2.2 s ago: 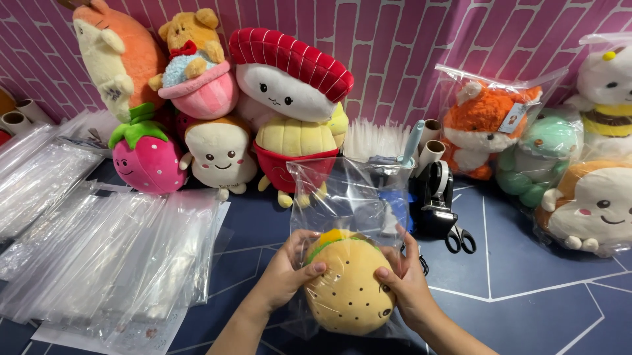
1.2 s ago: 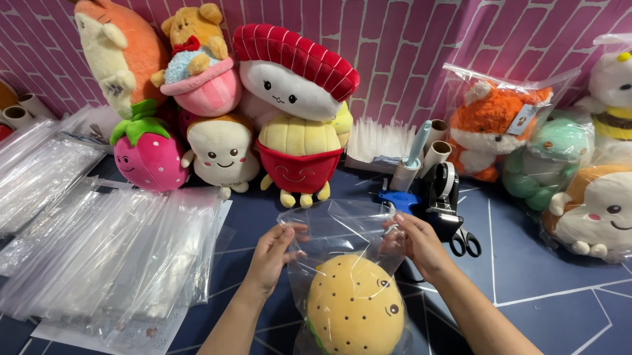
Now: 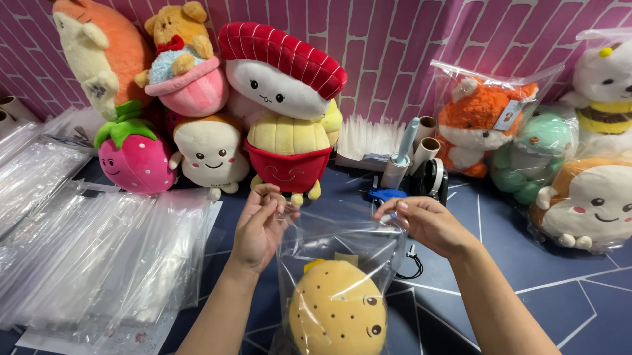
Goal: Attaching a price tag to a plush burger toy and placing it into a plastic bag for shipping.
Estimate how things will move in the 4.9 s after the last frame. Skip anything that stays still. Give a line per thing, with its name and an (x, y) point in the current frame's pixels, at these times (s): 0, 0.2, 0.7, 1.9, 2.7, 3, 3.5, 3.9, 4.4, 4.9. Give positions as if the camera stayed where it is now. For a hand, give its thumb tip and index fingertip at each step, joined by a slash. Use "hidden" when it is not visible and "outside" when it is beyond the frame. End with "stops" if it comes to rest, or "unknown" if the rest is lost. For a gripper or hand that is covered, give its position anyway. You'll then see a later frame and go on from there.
plush burger toy: (338, 308) (337, 296) (337, 291) (338, 296) (327, 243) (351, 249) (364, 249) (363, 251) (353, 251) (343, 255)
clear plastic zip bag: (338, 284) (337, 273) (338, 271) (348, 271) (340, 225) (358, 231) (367, 231) (367, 234) (359, 235) (344, 247)
left hand: (273, 200)/(275, 191) (277, 189)/(277, 176) (293, 204)/(299, 207) (283, 198)/(303, 198) (283, 171)/(298, 165) (289, 167)/(297, 163) (291, 179)/(285, 176) (284, 175)/(284, 179) (280, 172)/(280, 174) (273, 165)/(275, 177)
right hand: (397, 201)/(386, 224) (397, 180)/(393, 194) (391, 192)/(387, 202) (465, 225)/(464, 222) (433, 211)/(430, 216) (453, 193)/(460, 195) (477, 184)/(476, 167) (486, 179)/(485, 167) (471, 209)/(456, 193) (482, 310)/(445, 263)

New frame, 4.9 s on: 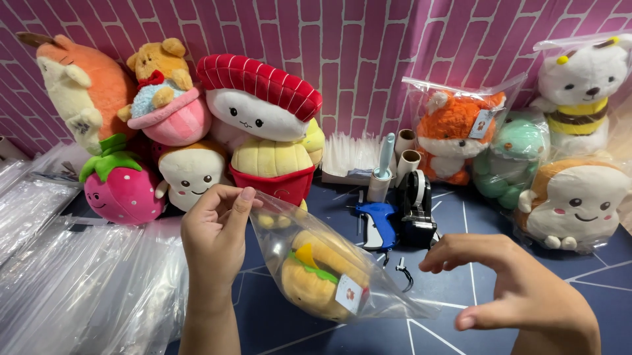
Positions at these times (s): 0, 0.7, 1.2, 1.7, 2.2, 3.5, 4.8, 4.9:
plush burger toy: (324, 275) (337, 276) (333, 282) (339, 285) (338, 286) (357, 294) (339, 302) (335, 302)
clear plastic zip bag: (324, 266) (339, 256) (337, 263) (346, 268) (344, 272) (361, 279) (349, 281) (344, 280)
left hand: (249, 190)/(253, 201) (242, 190)/(246, 200) (245, 192)/(251, 204) (272, 222)/(271, 217) (261, 227)/(252, 199) (261, 238)/(251, 208) (264, 231)/(262, 227) (259, 220)/(259, 220)
right hand: (456, 323)/(424, 276) (443, 196)/(442, 200) (424, 221)/(425, 230) (437, 220)/(444, 225) (454, 206)/(446, 219) (478, 208)/(469, 222) (474, 208)/(466, 224) (468, 210)/(460, 225)

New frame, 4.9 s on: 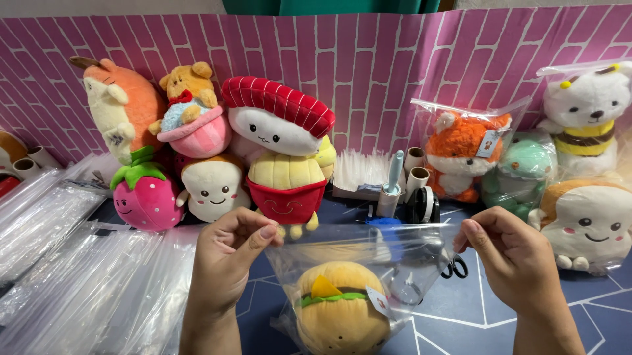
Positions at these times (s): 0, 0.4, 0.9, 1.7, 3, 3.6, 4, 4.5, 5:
plush burger toy: (342, 308) (346, 299) (347, 296) (348, 296) (371, 317) (368, 323) (371, 324) (343, 317) (340, 288)
clear plastic zip bag: (351, 287) (356, 281) (354, 280) (356, 281) (379, 302) (385, 304) (381, 307) (351, 294) (349, 273)
left hand: (273, 227)/(272, 227) (273, 226)/(277, 221) (253, 232)/(260, 196) (277, 254)/(281, 250) (293, 297)/(294, 294) (222, 306)/(260, 280) (291, 315)/(284, 315) (256, 213)/(262, 224) (256, 222)/(261, 201)
right hand: (470, 224)/(463, 239) (474, 225)/(469, 240) (463, 228)/(457, 241) (461, 230)/(457, 243) (473, 218)/(464, 236) (469, 220)/(465, 237) (476, 220)/(469, 239) (466, 221)/(456, 242) (458, 216)/(449, 236)

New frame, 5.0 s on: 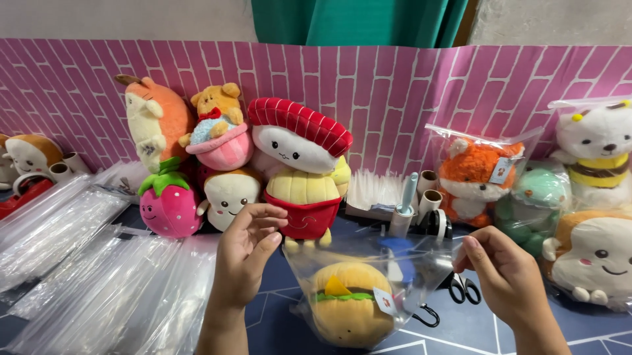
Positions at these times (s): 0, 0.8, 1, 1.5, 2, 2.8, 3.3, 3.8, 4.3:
plush burger toy: (351, 304) (349, 303) (350, 304) (359, 312) (353, 314) (355, 300) (360, 295) (359, 302) (362, 319)
clear plastic zip bag: (359, 290) (358, 291) (360, 290) (364, 293) (365, 303) (358, 281) (363, 280) (364, 296) (361, 307)
left hand: (277, 233)/(281, 214) (288, 261)/(293, 259) (291, 255)/(287, 258) (282, 236)/(283, 244) (278, 233)/(279, 242) (275, 218)/(279, 226) (287, 224)/(278, 218) (317, 315)/(319, 253) (307, 266)/(313, 270)
right hand: (469, 240)/(460, 258) (453, 255)/(461, 254) (459, 251)/(463, 255) (468, 245)/(461, 245) (450, 271)/(437, 251) (453, 241)/(444, 235) (457, 235)/(469, 233) (404, 304)/(400, 286) (405, 279)/(398, 284)

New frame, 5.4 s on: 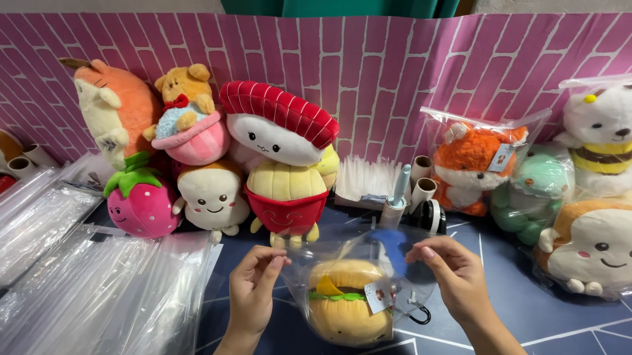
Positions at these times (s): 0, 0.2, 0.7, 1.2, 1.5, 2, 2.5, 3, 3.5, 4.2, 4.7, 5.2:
plush burger toy: (350, 302) (350, 302) (350, 301) (343, 312) stops
clear plastic zip bag: (353, 288) (354, 290) (353, 287) (343, 295) (345, 296) (348, 293) (350, 296) (351, 298) (351, 306) (350, 303) (351, 306) (350, 309)
left hand: (278, 258)/(286, 256) (277, 256)/(285, 248) (265, 245)/(277, 252) (263, 253)/(277, 267) (266, 254)/(277, 265) (267, 264)/(271, 256) (263, 269)/(271, 266) (268, 279)/(277, 260) (267, 283)/(269, 285) (263, 277)/(264, 276) (261, 280)/(275, 279) (273, 299)/(276, 283)
right hand: (424, 250)/(415, 250) (429, 252)/(419, 256) (445, 253)/(429, 252) (427, 253)/(418, 261) (420, 248)/(409, 256) (436, 253)/(438, 232) (446, 259)/(441, 253) (444, 271)/(437, 251) (450, 278)/(442, 274) (451, 269)/(437, 268) (454, 277)/(433, 272) (431, 298)/(427, 270)

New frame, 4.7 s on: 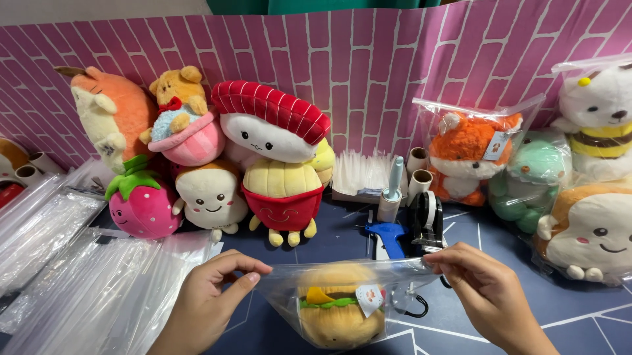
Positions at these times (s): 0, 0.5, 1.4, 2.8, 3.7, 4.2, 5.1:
left hand: (256, 274)/(270, 272) (268, 292)/(271, 276) (262, 256)/(274, 255) (258, 271)/(275, 272) (272, 281)/(278, 280) (269, 285)/(275, 283) (264, 289)/(275, 297)
right hand: (447, 266)/(426, 262) (424, 287)/(418, 259) (428, 257)/(420, 255) (439, 254)/(421, 256) (421, 268)/(409, 263) (420, 269)/(404, 260) (432, 269)/(399, 265)

